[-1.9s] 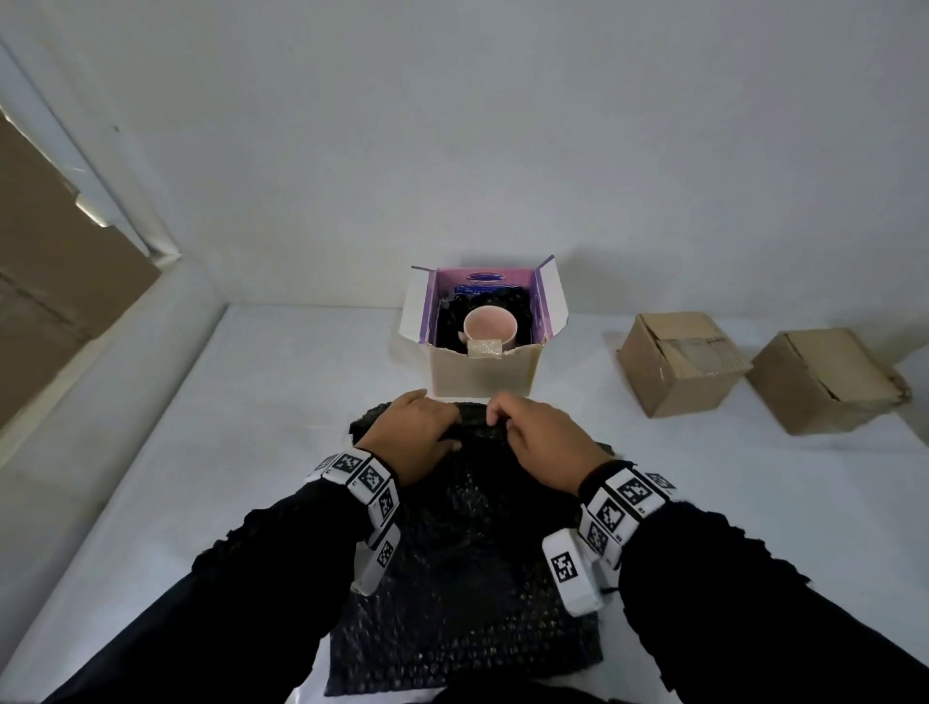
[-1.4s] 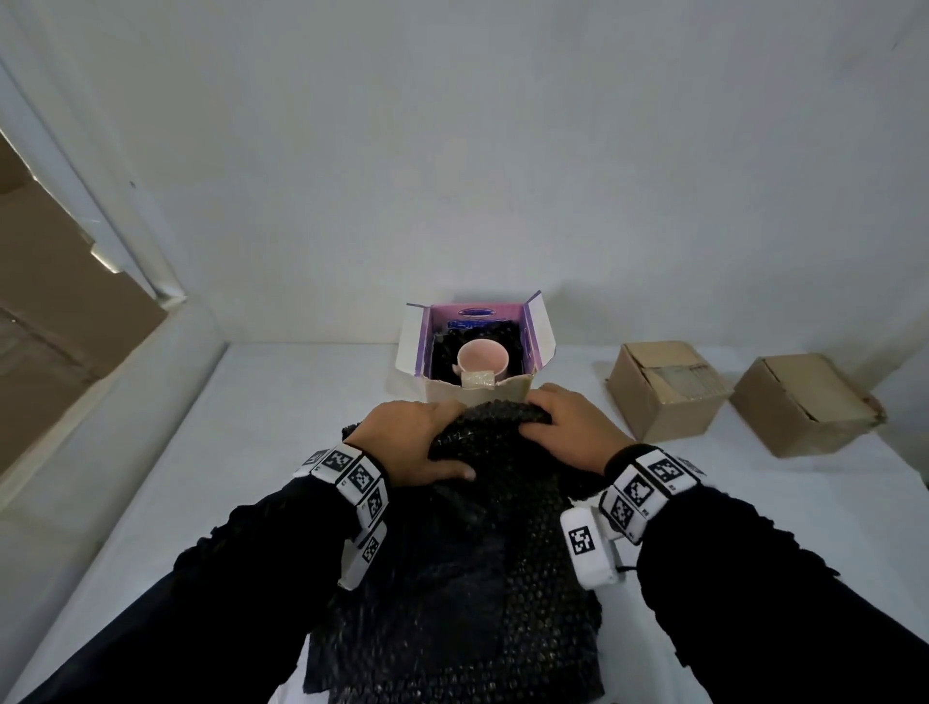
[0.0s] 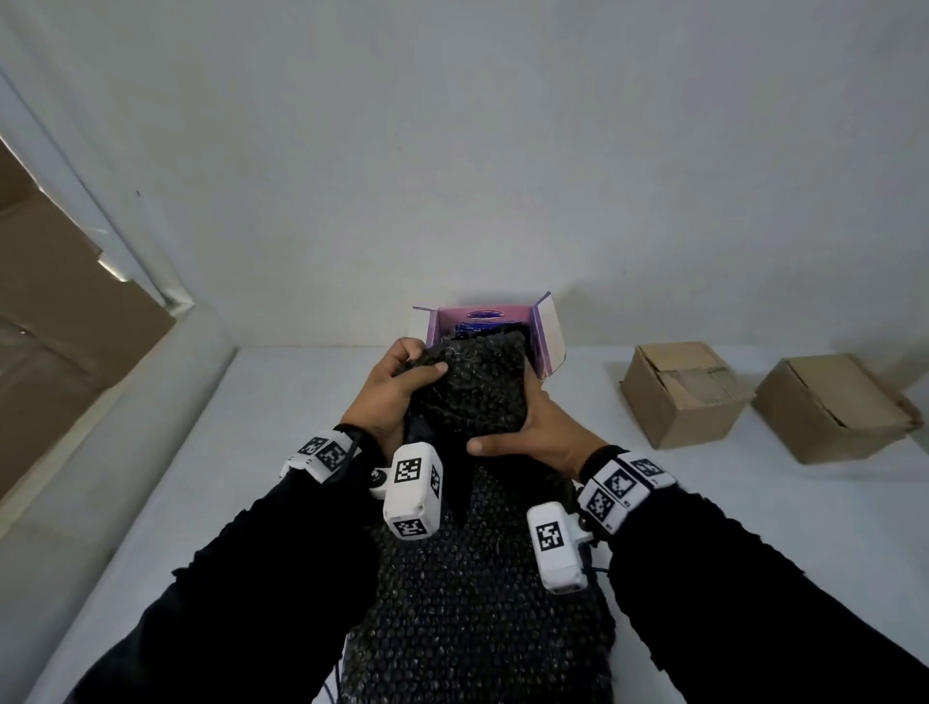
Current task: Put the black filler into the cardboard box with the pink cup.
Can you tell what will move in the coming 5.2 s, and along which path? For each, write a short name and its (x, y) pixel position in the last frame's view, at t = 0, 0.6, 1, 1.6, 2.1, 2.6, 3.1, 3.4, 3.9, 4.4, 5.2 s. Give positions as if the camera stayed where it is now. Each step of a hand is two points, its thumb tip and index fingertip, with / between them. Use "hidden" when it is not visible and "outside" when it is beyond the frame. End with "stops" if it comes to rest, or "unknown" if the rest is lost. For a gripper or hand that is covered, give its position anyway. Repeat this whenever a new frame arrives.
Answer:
black bubble wrap sheet: (473, 395) (481, 386) (494, 399) (488, 326) (487, 348) (497, 373) (495, 373) (501, 379) (511, 376) (508, 379) (506, 383)
left hand: (448, 370)/(421, 363) (458, 355)/(444, 339) (484, 414)/(464, 392) (438, 353)/(461, 331) (469, 387)/(466, 363) (469, 406)/(478, 396) (459, 394)/(486, 350) (464, 391)/(481, 395) (470, 392)/(485, 393) (479, 382)/(482, 388) (481, 411)/(485, 391)
right hand: (465, 445)/(494, 343) (499, 398)/(493, 361) (529, 419)/(524, 404) (532, 332)/(501, 294) (512, 349)/(507, 341) (520, 373)/(501, 375) (513, 383)/(507, 369) (516, 366)/(512, 375) (531, 351)/(524, 330) (530, 367)/(531, 367) (526, 368)/(524, 356)

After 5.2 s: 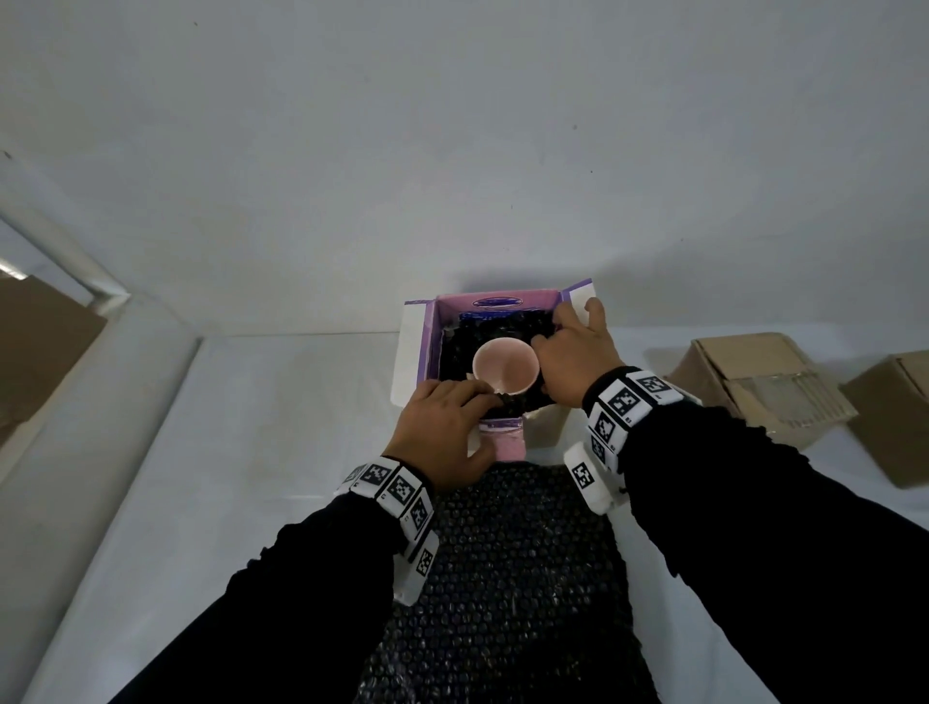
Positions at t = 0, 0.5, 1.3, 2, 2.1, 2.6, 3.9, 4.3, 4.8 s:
black bubble wrap sheet: (525, 402) (549, 395) (549, 395) hidden hidden hidden hidden hidden hidden
black bubble wrap sheet: (515, 581) (515, 581) (507, 642) (524, 607) (518, 562) (508, 403) (462, 362) (454, 369) (453, 370)
left hand: (493, 443)/(498, 408) (495, 480)/(469, 406) (511, 586)/(505, 479) (483, 514)/(483, 460) (504, 564)/(489, 441) (422, 409)/(431, 367) (477, 410)/(443, 413) (480, 437)/(445, 431) (455, 435)/(441, 441)
right hand: (550, 375)/(547, 358) (552, 434)/(549, 428) (536, 532)/(532, 524) (529, 597)/(527, 484) (562, 573)/(573, 499) (547, 423)/(564, 363) (452, 346)/(448, 332) (469, 348)/(448, 346) (483, 352)/(453, 339)

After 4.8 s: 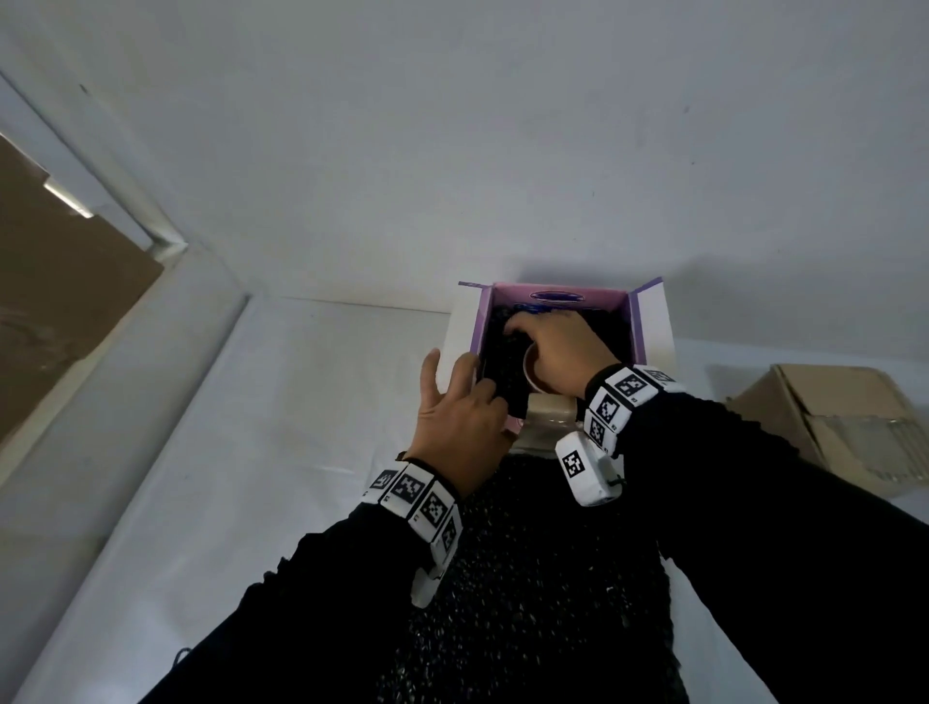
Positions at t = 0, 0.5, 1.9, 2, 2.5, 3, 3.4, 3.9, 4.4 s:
black bubble wrap sheet: (537, 588) (537, 588) (537, 588) (537, 588) (522, 607) (528, 529) (570, 365) (593, 231) (568, 309)
left hand: (499, 432)/(484, 436) (497, 430)/(498, 413) (504, 547)/(506, 505) (499, 594)/(501, 539) (507, 588)/(493, 472) (526, 502)/(526, 452) (447, 313)/(441, 283) (477, 285)/(507, 228) (525, 367)/(516, 350)
right hand: (538, 348)/(506, 329) (547, 357)/(513, 336) (609, 549)/(628, 527) (603, 572)/(644, 526) (610, 607)/(600, 571) (627, 518)/(638, 480) (763, 267)/(783, 270) (706, 276)/(727, 251) (592, 374)/(591, 355)

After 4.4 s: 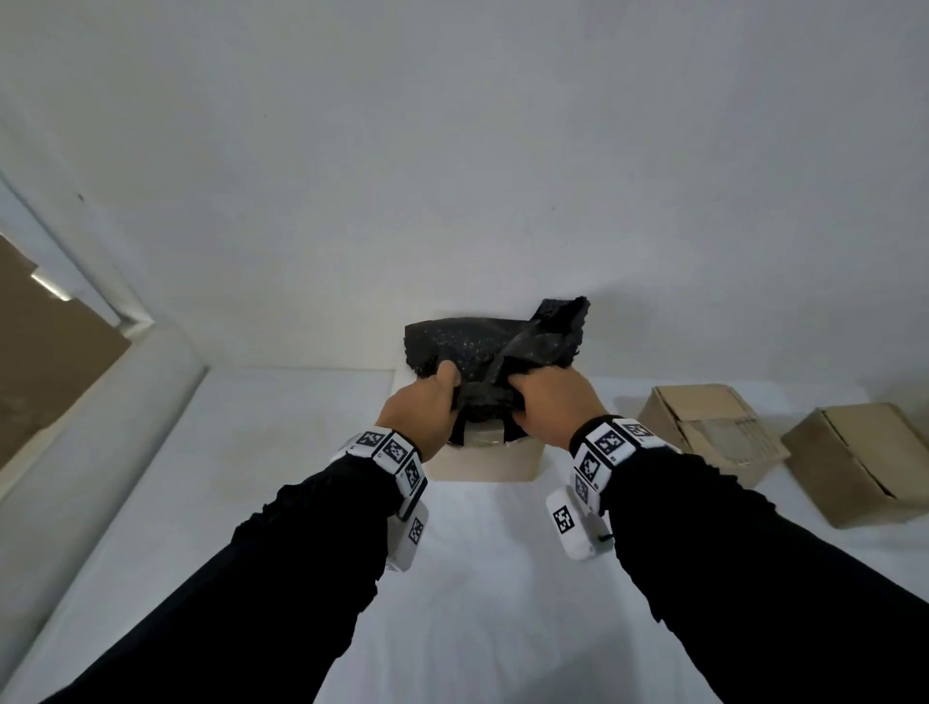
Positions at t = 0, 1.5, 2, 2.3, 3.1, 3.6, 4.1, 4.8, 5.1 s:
black bubble wrap sheet: (493, 356) (498, 357) (493, 360) (491, 356) (480, 388) (478, 398) (477, 400) (480, 396) (474, 405)
left hand: (458, 399)/(451, 387) (452, 443)/(430, 456) (459, 399)/(452, 374) (456, 394)/(433, 416) (457, 447)/(456, 361) (464, 427)/(456, 394) (453, 426)/(439, 388) (468, 439)/(434, 437) (472, 463)/(435, 453)
right hand: (512, 401)/(510, 387) (507, 431)/(510, 438) (526, 352)/(560, 340) (528, 379)/(523, 366) (493, 386)/(505, 373) (493, 401)/(503, 381) (505, 403)/(526, 378) (507, 443)/(539, 441) (526, 459)/(510, 432)

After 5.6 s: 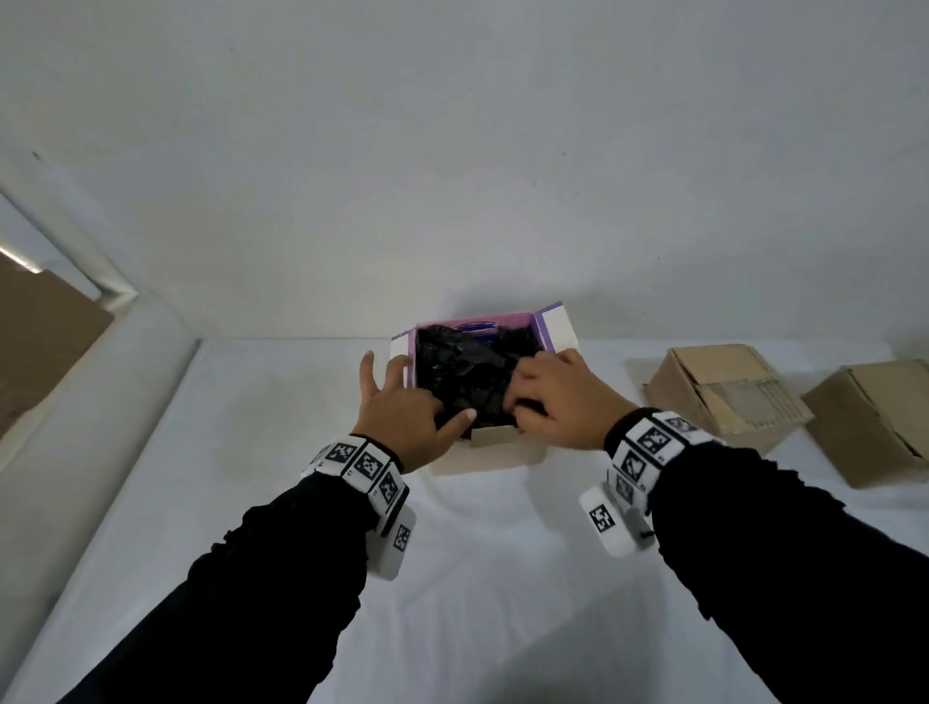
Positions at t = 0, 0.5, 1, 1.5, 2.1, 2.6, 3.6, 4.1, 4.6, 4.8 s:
black bubble wrap sheet: (470, 373) (457, 387) (476, 384) (476, 383) (493, 384) (516, 441) stops
cardboard box with purple lining: (482, 395) (482, 395) (482, 395) (482, 395) (482, 395) (510, 457) (515, 465) (514, 446) (510, 441) (519, 448)
left hand: (474, 414)/(439, 425) (464, 423)/(439, 353) (479, 417)/(463, 361) (477, 426)/(452, 378) (471, 401)/(439, 401) (460, 500)/(447, 496) (507, 440)/(491, 410) (509, 472)/(497, 474) (495, 486)/(476, 501) (515, 510)/(503, 465)
right hand: (518, 412)/(515, 415) (467, 387)/(445, 365) (509, 360)/(508, 341) (514, 368)/(524, 361) (507, 411)/(538, 408) (539, 496)/(568, 479) (541, 469)/(540, 478) (545, 392)/(567, 354) (545, 350)/(559, 324) (561, 356)/(552, 342)

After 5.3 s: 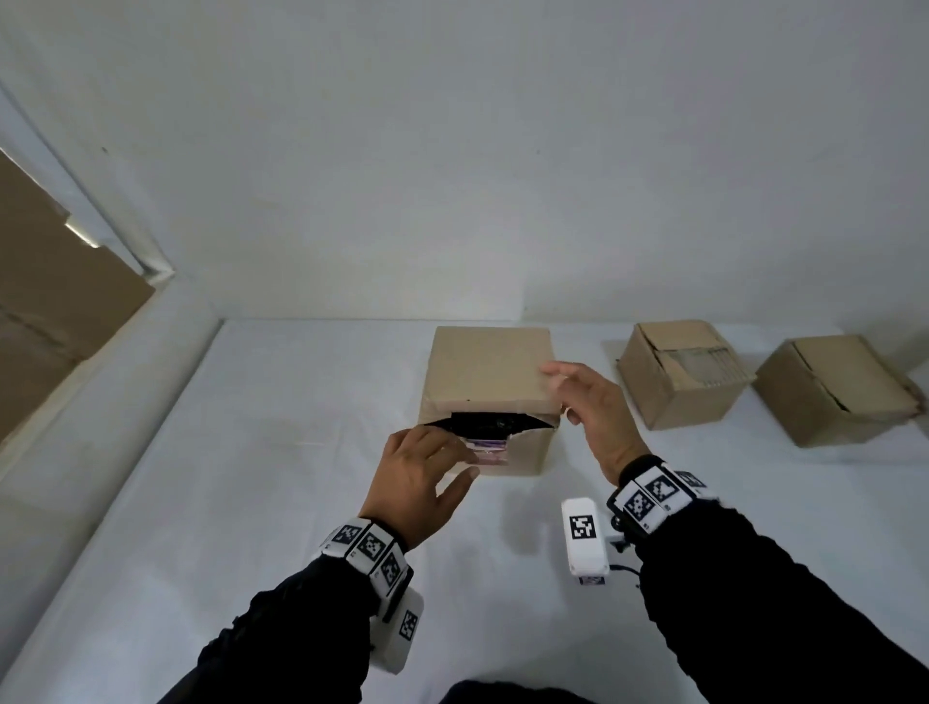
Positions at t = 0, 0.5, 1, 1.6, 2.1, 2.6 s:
left hand: (472, 469)/(471, 462) (463, 462)/(460, 452) (428, 424)/(431, 407) (451, 440)/(452, 420) (457, 438)/(455, 422) (472, 434)/(453, 422)
right hand: (557, 379)/(543, 369) (555, 413)/(553, 404) (553, 427)/(550, 426) (496, 456)/(505, 449) (500, 446)/(502, 442) (501, 437)/(518, 418)

